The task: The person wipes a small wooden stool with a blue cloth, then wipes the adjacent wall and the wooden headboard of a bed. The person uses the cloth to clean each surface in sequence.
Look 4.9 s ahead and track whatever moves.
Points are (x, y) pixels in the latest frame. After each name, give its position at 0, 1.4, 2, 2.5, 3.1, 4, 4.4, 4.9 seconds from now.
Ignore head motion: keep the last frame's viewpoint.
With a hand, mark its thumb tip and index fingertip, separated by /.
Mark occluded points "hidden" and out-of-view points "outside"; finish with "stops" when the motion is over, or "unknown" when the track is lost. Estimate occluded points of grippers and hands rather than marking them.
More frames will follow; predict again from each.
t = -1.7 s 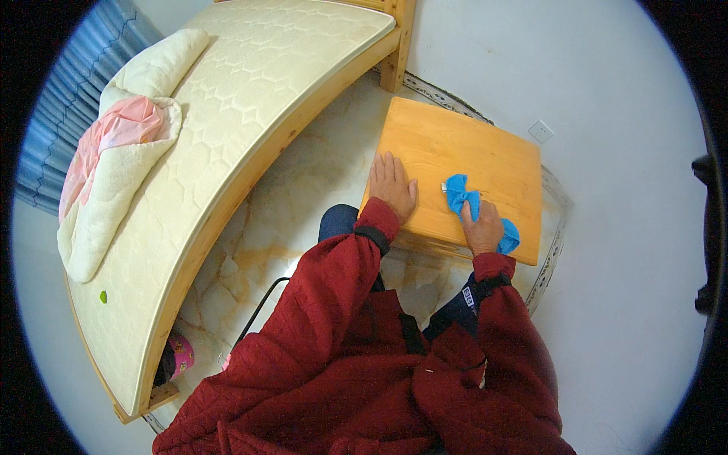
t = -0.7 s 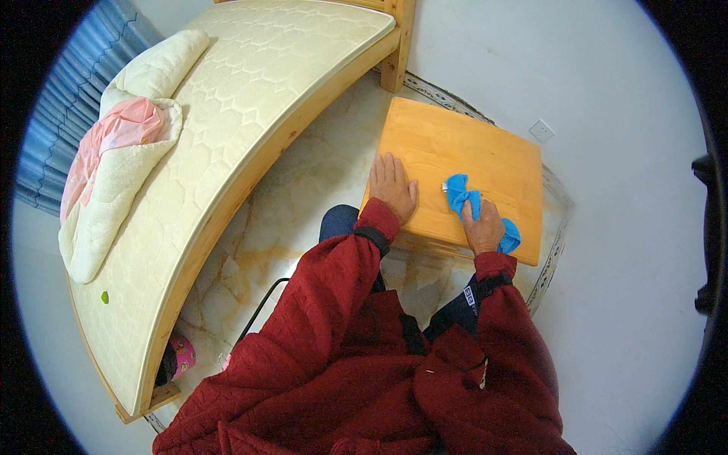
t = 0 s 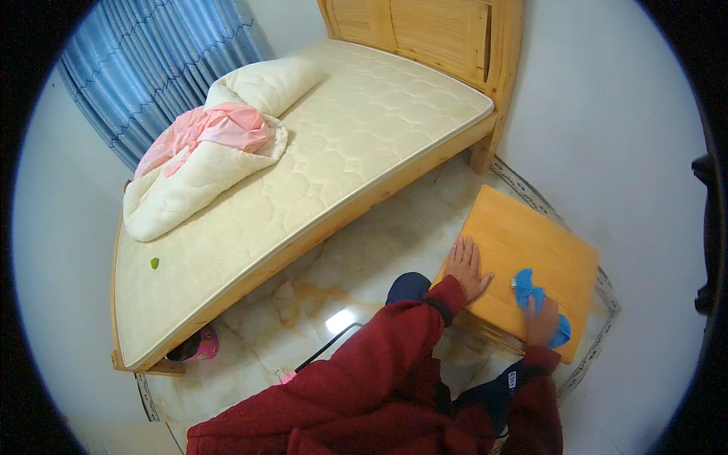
blue cloth: (535, 301) (574, 314) (518, 292) (544, 288) (569, 306) (541, 295) (531, 296) (510, 245)
right hand: (534, 300)/(544, 304) (569, 312)/(579, 314) (507, 298)/(526, 282) (534, 292)/(553, 281) (558, 311)/(578, 305) (530, 300)/(550, 289) (519, 303)/(540, 288) (503, 255)/(520, 237)

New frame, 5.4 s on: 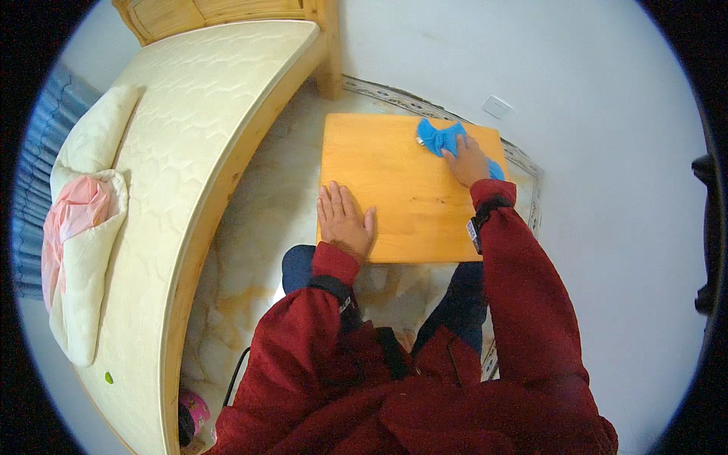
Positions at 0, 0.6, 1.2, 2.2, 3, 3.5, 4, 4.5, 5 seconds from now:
blue cloth: (450, 142) (489, 177) (495, 195) (487, 184) (475, 172) (457, 182) (432, 174) (423, 200) (660, 275)
small wooden nightstand: (409, 185) (409, 185) (417, 187) (409, 167) (398, 155) (382, 162) (364, 159) (351, 160) (368, 164)
left hand: (370, 210)/(340, 186) (368, 206)/(338, 184) (365, 203)/(337, 181) (340, 165)/(324, 143) (313, 149)/(321, 134) (292, 159)/(299, 145) (265, 168)/(271, 153) (252, 176)/(256, 160) (365, 178)/(354, 158)
right hand: (441, 151)/(460, 136) (478, 186)/(500, 174) (490, 205)/(510, 196) (482, 194)/(492, 207) (466, 182)/(479, 192) (446, 195)/(472, 202) (422, 190)/(453, 182) (420, 221)/(431, 201) (653, 284)/(665, 265)

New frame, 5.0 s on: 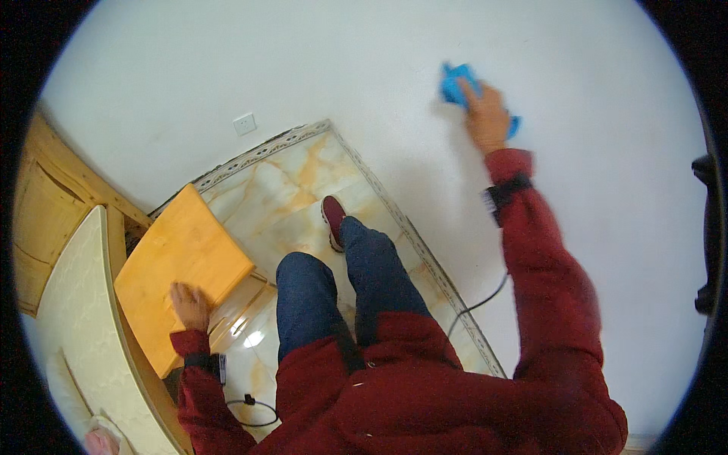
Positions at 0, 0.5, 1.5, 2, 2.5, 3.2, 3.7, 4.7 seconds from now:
blue cloth: (466, 91) (458, 197) (465, 323) hidden hidden hidden hidden (385, 141)
small wooden nightstand: (188, 273) (188, 273) (188, 273) (188, 273) (188, 273) (216, 264) (218, 240) (214, 198)
left hand: (195, 289)/(180, 284) (230, 250)/(210, 243) (252, 312)/(245, 293) (280, 340)/(276, 331) (215, 243)/(207, 228) (180, 196)/(177, 209) (180, 208)/(180, 218) (195, 226)/(194, 241)
right hand: (470, 105)/(460, 79) (461, 195)/(463, 189) (473, 325)/(474, 323) (435, 375)/(439, 378) (424, 361)/(428, 364) (422, 349)/(426, 353) (426, 318)/(431, 322) (381, 142)/(390, 140)

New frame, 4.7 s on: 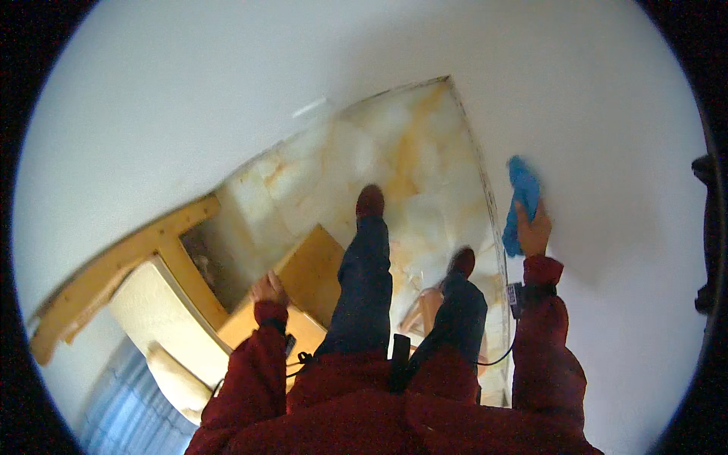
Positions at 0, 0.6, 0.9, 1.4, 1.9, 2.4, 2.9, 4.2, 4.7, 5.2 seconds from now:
blue cloth: (522, 202) (556, 223) (577, 246) (531, 123) (430, 40) hidden outside (445, 146) (463, 152) (484, 167)
small wooden nightstand: (298, 298) (388, 262) (388, 262) hidden hidden hidden hidden hidden hidden hidden
left hand: (272, 277)/(273, 283) (261, 249)/(260, 247) (292, 157)/(295, 151) (524, 91)/(528, 102) outside unknown
right hand: (517, 208)/(529, 197) (570, 230)/(568, 231) (589, 246)/(591, 253) (573, 123)/(556, 97) (479, 120)/(486, 85) (491, 129)/(481, 119) (486, 153)/(477, 147) (498, 135)/(494, 108) (516, 143)/(513, 121) (518, 154)/(517, 119)

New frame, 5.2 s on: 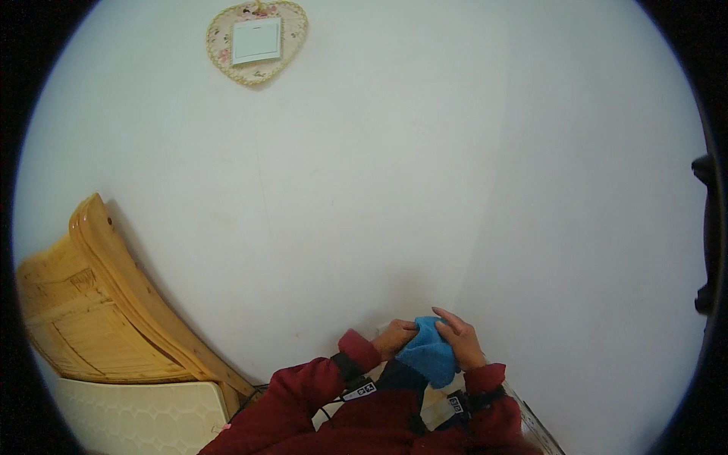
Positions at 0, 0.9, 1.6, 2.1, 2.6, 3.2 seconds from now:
blue cloth: (428, 350) (384, 288) (411, 195) (468, 129) (486, 154) (478, 189)
left hand: (420, 330)/(425, 329) (378, 287)/(364, 263) (413, 201)/(426, 176) (496, 132)/(507, 109) (501, 163)/(512, 141) (493, 193)/(500, 170)
right hand: (439, 324)/(434, 310) (384, 357)/(377, 344) (467, 385)/(462, 384) (607, 298)/(610, 286) unknown

